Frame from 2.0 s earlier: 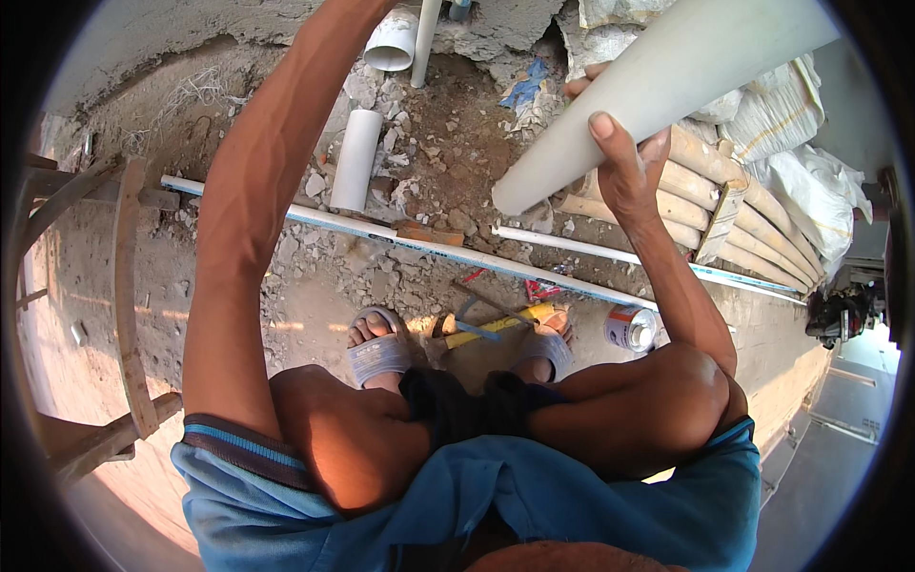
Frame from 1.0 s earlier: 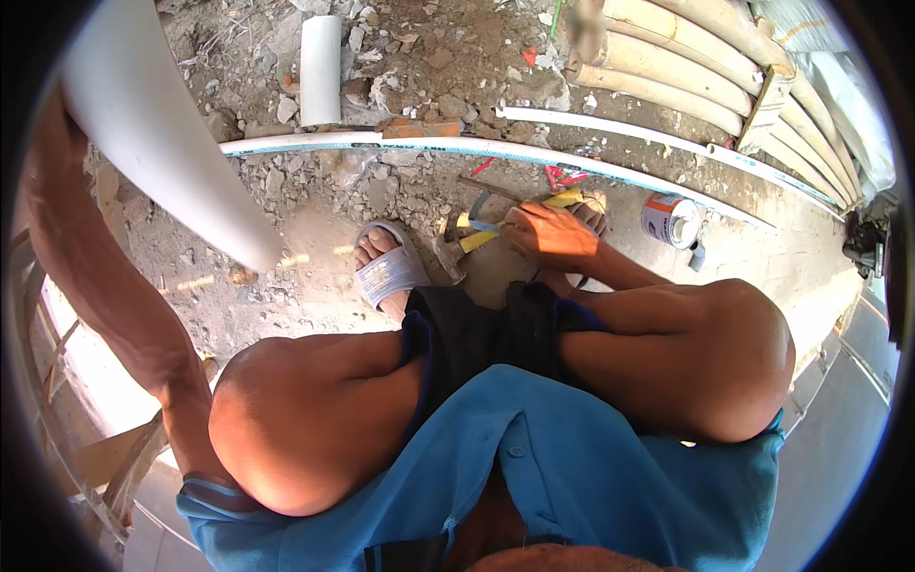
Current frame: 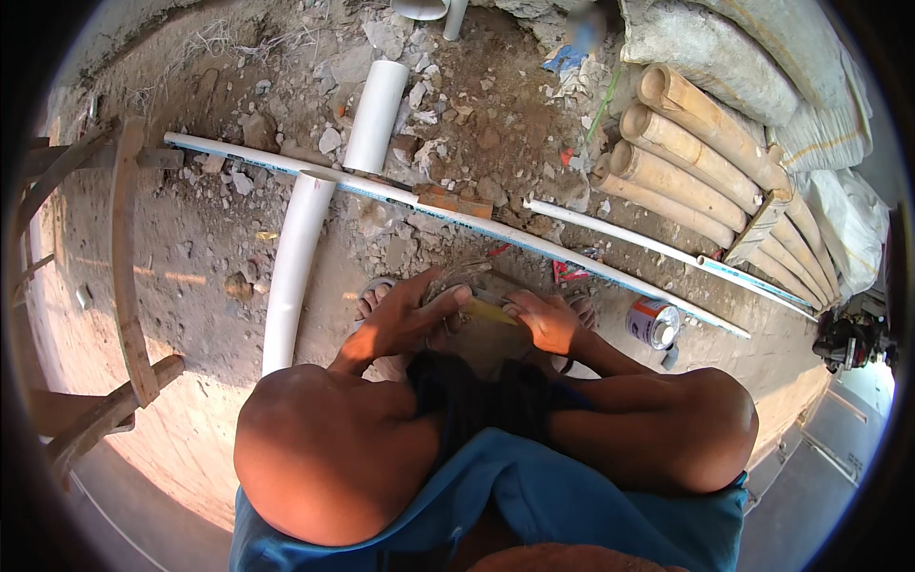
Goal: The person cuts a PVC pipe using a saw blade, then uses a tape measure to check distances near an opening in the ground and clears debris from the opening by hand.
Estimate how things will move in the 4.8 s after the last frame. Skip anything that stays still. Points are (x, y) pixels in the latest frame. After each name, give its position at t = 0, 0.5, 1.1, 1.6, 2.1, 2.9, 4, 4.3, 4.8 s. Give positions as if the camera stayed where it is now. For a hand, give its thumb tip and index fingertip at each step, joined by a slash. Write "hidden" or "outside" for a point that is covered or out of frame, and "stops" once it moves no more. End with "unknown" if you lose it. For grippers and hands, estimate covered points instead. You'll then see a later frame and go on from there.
yellow-handled hammer: (483, 309) (438, 280) (515, 76) (509, 67) (506, 76) (483, 325) (475, 330) stops
metal chisel: (512, 282) (512, 282) (512, 282) (512, 282) (512, 282) (512, 282) (531, 229) (554, 74) (539, 74)
long thin white pipe with blue stripe: (465, 219) (465, 219) (465, 219) (465, 219) (465, 219) (419, 207) (405, 205) stops
left hand: (449, 291)/(458, 285) (357, 225)/(385, 247) (378, 178)/(427, 180) (431, 258)/(440, 251) (444, 223)/(434, 195) (407, 219)/(407, 193) (536, 241)/(541, 257) (547, 250)/(549, 240) (443, 315)/(435, 287)
right hand: (507, 310)/(510, 296) (574, 292)/(572, 251) (563, 107)/(570, 146) (562, 112)/(589, 119) (549, 117)/(567, 143) (534, 349)/(550, 348) (530, 221)/(523, 185) (551, 93)/(566, 90) (543, 82)/(554, 78)

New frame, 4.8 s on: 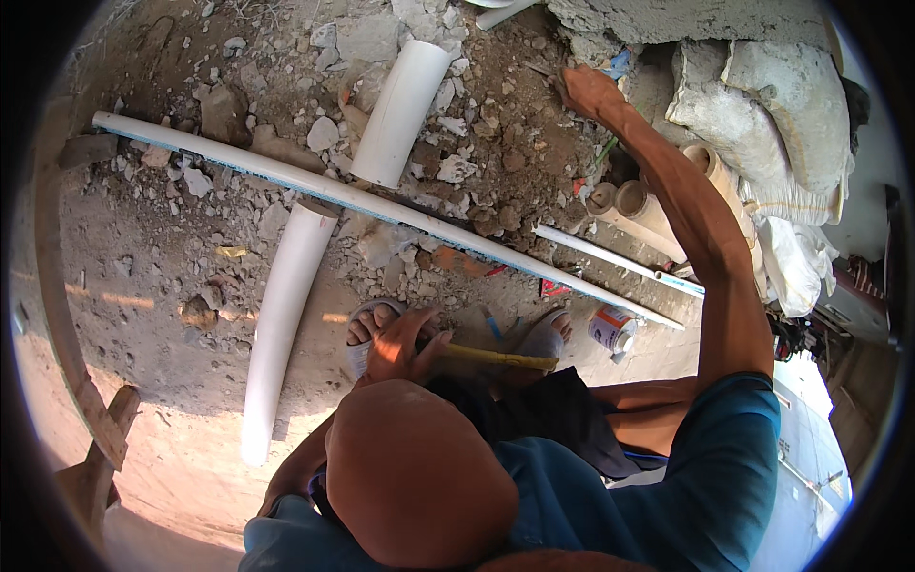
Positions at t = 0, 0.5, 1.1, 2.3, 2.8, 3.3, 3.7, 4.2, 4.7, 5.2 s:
metal chisel: (548, 76) (552, 44) (546, 47) (556, 134) (551, 79) (537, 42) (554, 119) (545, 82) (553, 64) (561, 45)
right hand: (556, 90)/(565, 86) (557, 61)/(564, 64) (564, 51)/(569, 54) (574, 117)/(587, 108) (550, 81)/(552, 72) (545, 40)/(555, 40) (582, 102)/(590, 96) (555, 82)/(557, 76) (547, 56)/(556, 53) (572, 57)/(583, 57)

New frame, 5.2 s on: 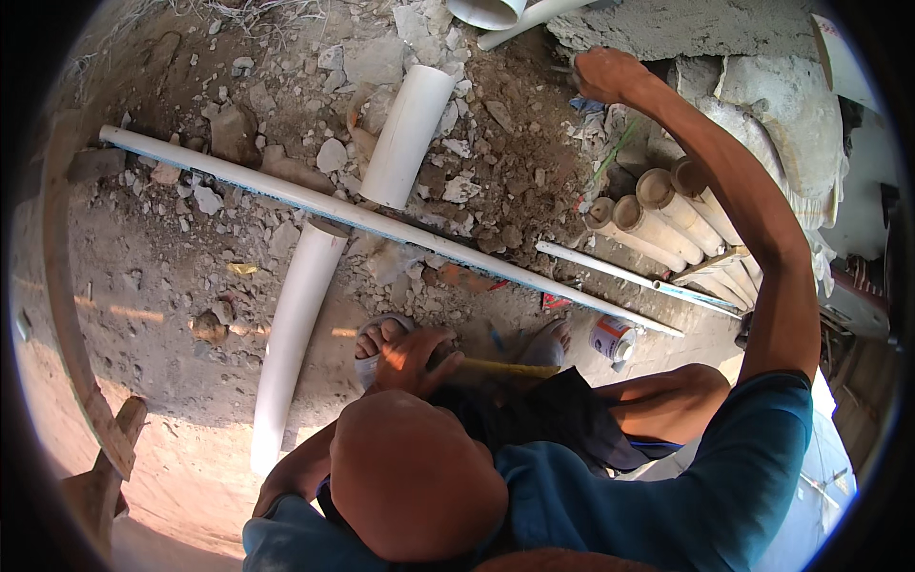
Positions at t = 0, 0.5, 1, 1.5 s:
metal chisel: (566, 69) (562, 143) (553, 125) (522, 67)
right hand: (577, 81)/(588, 80) (587, 135)/(593, 128) (572, 129)/(576, 120) (536, 80)/(543, 79)

